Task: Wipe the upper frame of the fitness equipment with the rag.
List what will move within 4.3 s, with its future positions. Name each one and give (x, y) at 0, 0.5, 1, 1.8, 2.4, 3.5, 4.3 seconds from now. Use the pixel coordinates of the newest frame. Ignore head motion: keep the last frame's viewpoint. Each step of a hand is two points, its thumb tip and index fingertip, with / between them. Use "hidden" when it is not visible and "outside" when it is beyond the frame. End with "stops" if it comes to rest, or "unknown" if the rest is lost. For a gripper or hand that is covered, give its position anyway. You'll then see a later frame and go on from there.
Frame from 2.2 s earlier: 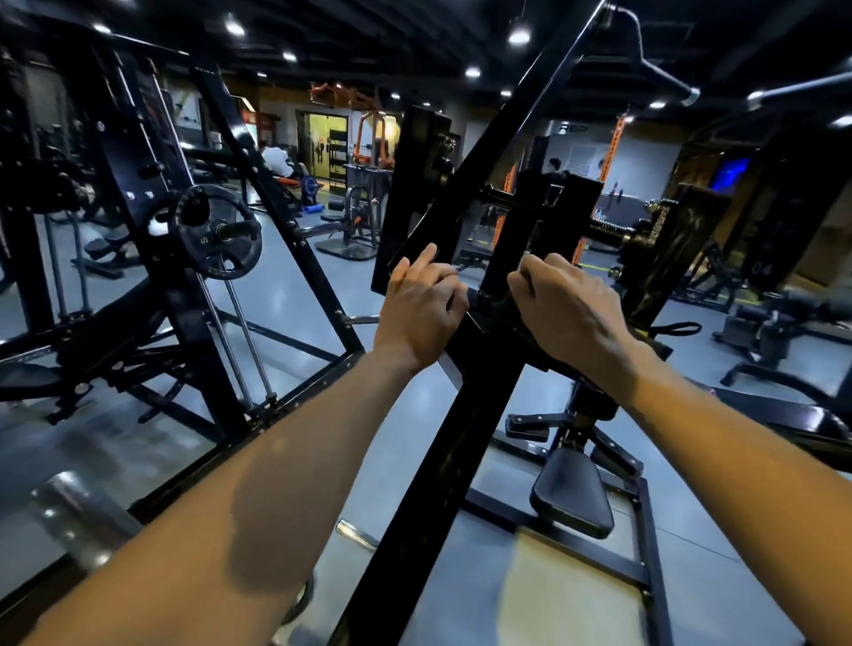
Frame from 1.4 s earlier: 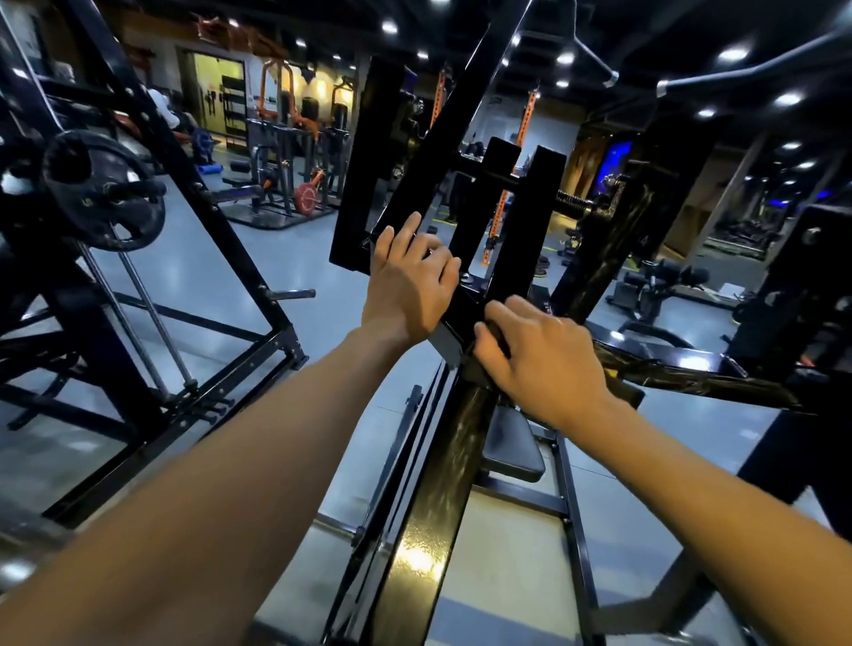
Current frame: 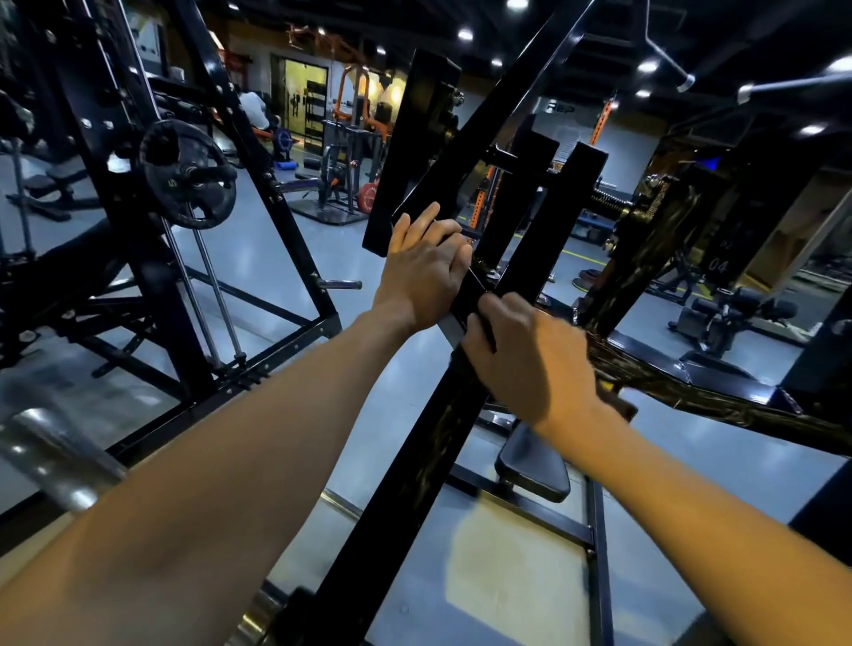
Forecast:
dark gray cleaning rag: (539, 370) (530, 394) (531, 386) (527, 401) (513, 406) (507, 385) (446, 469)
left hand: (460, 243)/(461, 246) (460, 246)/(462, 253) (459, 262)/(461, 224) (458, 265)/(457, 226) (455, 268)/(453, 228) (377, 408)/(406, 372) (382, 439)/(409, 402)
right hand: (478, 313)/(496, 333) (467, 332)/(485, 355) (465, 332)/(485, 354) (466, 336)/(480, 361) (441, 351)/(458, 358) (463, 317)/(481, 332) (414, 396)/(425, 415)

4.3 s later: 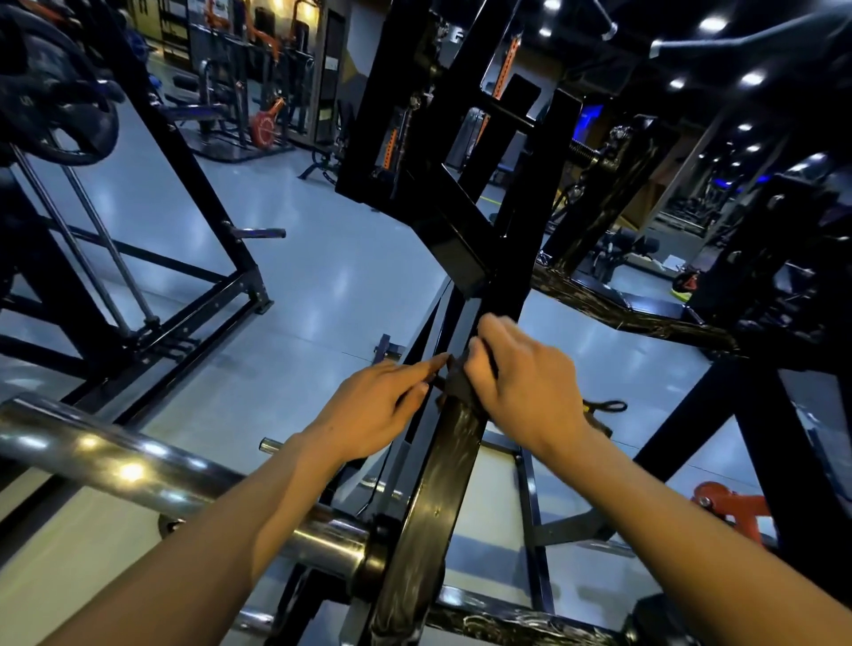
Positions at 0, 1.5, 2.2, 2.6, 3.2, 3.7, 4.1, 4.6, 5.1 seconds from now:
dark gray cleaning rag: (513, 394) (515, 361) (513, 414) (506, 424) (502, 437) (507, 436) (503, 472) (502, 463) (498, 455)
left hand: (423, 381)/(445, 345) (429, 379)/(444, 347) (431, 383)/(447, 353) (429, 387)/(444, 354) (427, 393)/(443, 359) (428, 392)/(443, 360) (429, 393)/(446, 363) (428, 392)/(441, 361) (432, 395)/(449, 366)
right hand: (474, 337)/(485, 353) (496, 288)/(505, 303) (462, 358)/(473, 368) (462, 363)/(472, 374) (457, 378)/(468, 391) (464, 375)/(473, 389) (455, 408)/(464, 426) (454, 398)/(463, 413) (454, 396)/(463, 414)

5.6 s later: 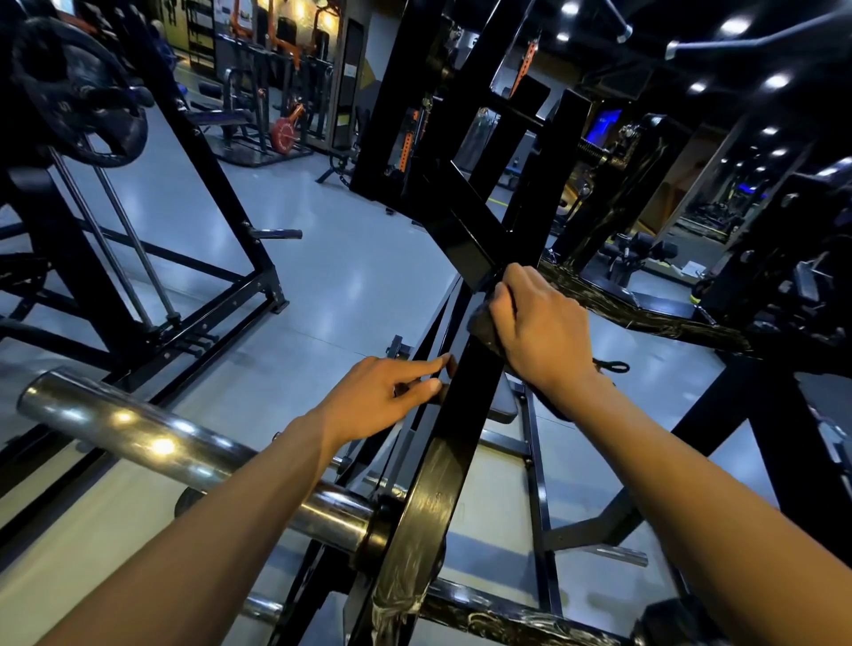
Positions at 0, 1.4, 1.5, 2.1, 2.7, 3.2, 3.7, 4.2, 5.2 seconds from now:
dark gray cleaning rag: (522, 353) (488, 483) (491, 475) (497, 449) (491, 473) (489, 484) (484, 507) (452, 592) (486, 503)
left hand: (434, 380)/(446, 351) (439, 378)/(459, 353) (432, 386)/(449, 353) (406, 433)/(428, 392) (403, 434)/(428, 389) (406, 434)/(430, 381) (401, 434)/(428, 389) (404, 429)/(432, 385) (405, 427)/(429, 387)
right hand: (500, 280)/(508, 297) (440, 422)/(449, 424) (439, 414)/(451, 415) (457, 380)/(469, 385) (456, 403)/(465, 410) (449, 412)/(458, 416) (429, 439)/(439, 437) (401, 530)/(413, 532) (438, 437)/(447, 440)

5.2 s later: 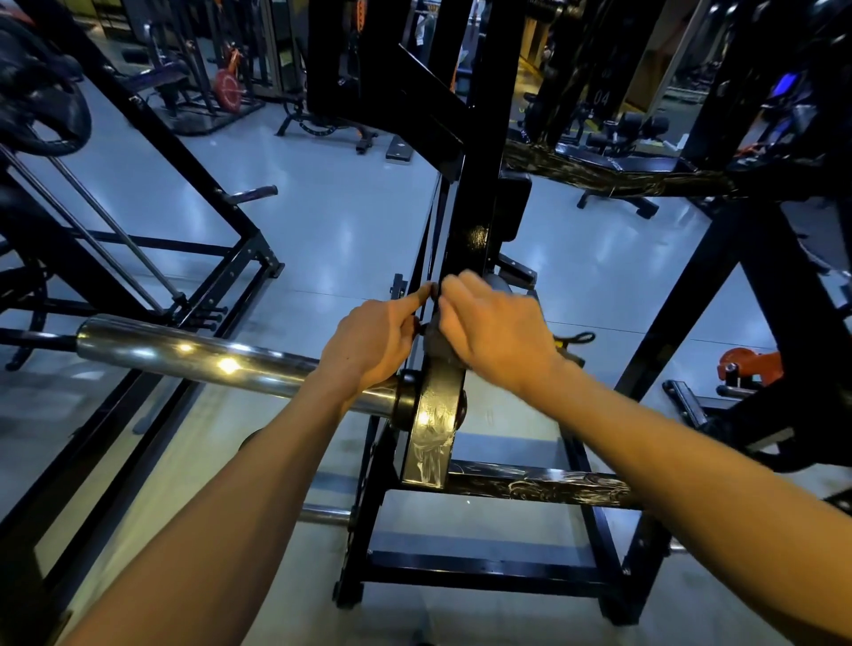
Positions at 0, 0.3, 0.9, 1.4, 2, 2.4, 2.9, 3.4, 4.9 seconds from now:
dark gray cleaning rag: (490, 346) (483, 376) (475, 404) (474, 369) (474, 400) (477, 403) (477, 444) (497, 497) (475, 484)
right hand: (438, 300)/(447, 304) (438, 330)/(447, 338) (442, 353)/(450, 366) (460, 309)/(464, 324) (437, 355)/(445, 366) (427, 360)/(436, 366) (421, 392)/(432, 400) (440, 457)/(449, 460) (419, 444)/(432, 452)

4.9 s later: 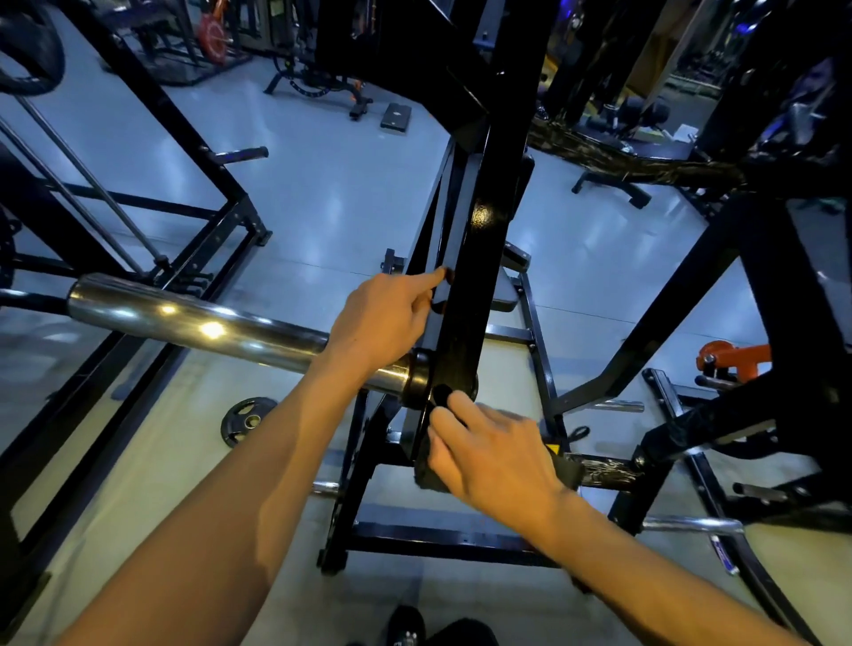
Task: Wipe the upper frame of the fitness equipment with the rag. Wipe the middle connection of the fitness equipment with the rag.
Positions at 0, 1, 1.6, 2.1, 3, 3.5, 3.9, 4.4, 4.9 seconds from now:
dark gray cleaning rag: (490, 466) (494, 450) (498, 479) (534, 544) (518, 526) (482, 528) (465, 520) (463, 519) (469, 500)
left hand: (425, 285)/(445, 257) (428, 292)/(447, 260) (433, 300)/(450, 266) (430, 386)/(424, 354) (542, 568)/(520, 500) (438, 464)/(437, 437) (426, 443)/(439, 394) stops
right hand: (434, 425)/(446, 433) (447, 404)/(454, 405) (454, 424)/(455, 431) (542, 466)/(524, 483) (546, 488)/(473, 485) (495, 465)/(449, 480) (473, 461)/(445, 455) (469, 465)/(442, 462) (478, 445)/(450, 440)

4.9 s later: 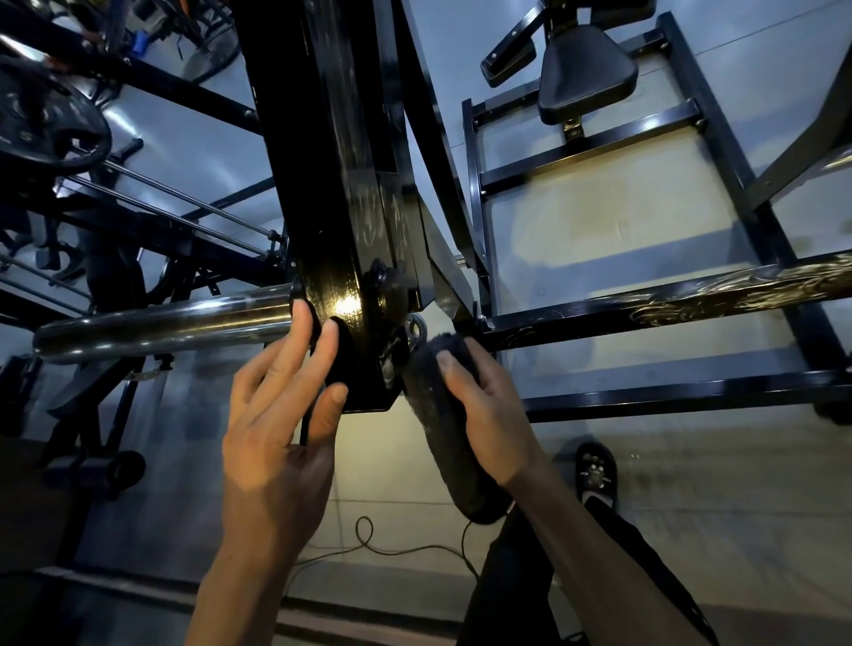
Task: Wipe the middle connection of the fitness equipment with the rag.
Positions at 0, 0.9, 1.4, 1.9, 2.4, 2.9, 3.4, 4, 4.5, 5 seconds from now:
dark gray cleaning rag: (450, 426) (442, 412) (442, 452) (438, 423) (425, 419) (424, 437) (442, 408) (440, 460) (421, 444) (367, 440)
left hand: (338, 390)/(319, 326) (337, 394)/(321, 328) (338, 393)/(322, 330) (339, 393)/(322, 330) (338, 392)/(323, 327) (338, 392)/(325, 328) (337, 393)/(324, 327) (337, 394)/(325, 329) (308, 397)/(323, 327) (253, 422)/(263, 378)
right hand: (443, 356)/(420, 356) (438, 338)/(424, 344) (437, 380)/(425, 385) (432, 350)/(421, 356) (423, 341)/(408, 345) (416, 362)/(395, 364) (432, 327)/(400, 339) (428, 389)/(405, 393) (398, 387)/(406, 393) (334, 428)/(362, 402)

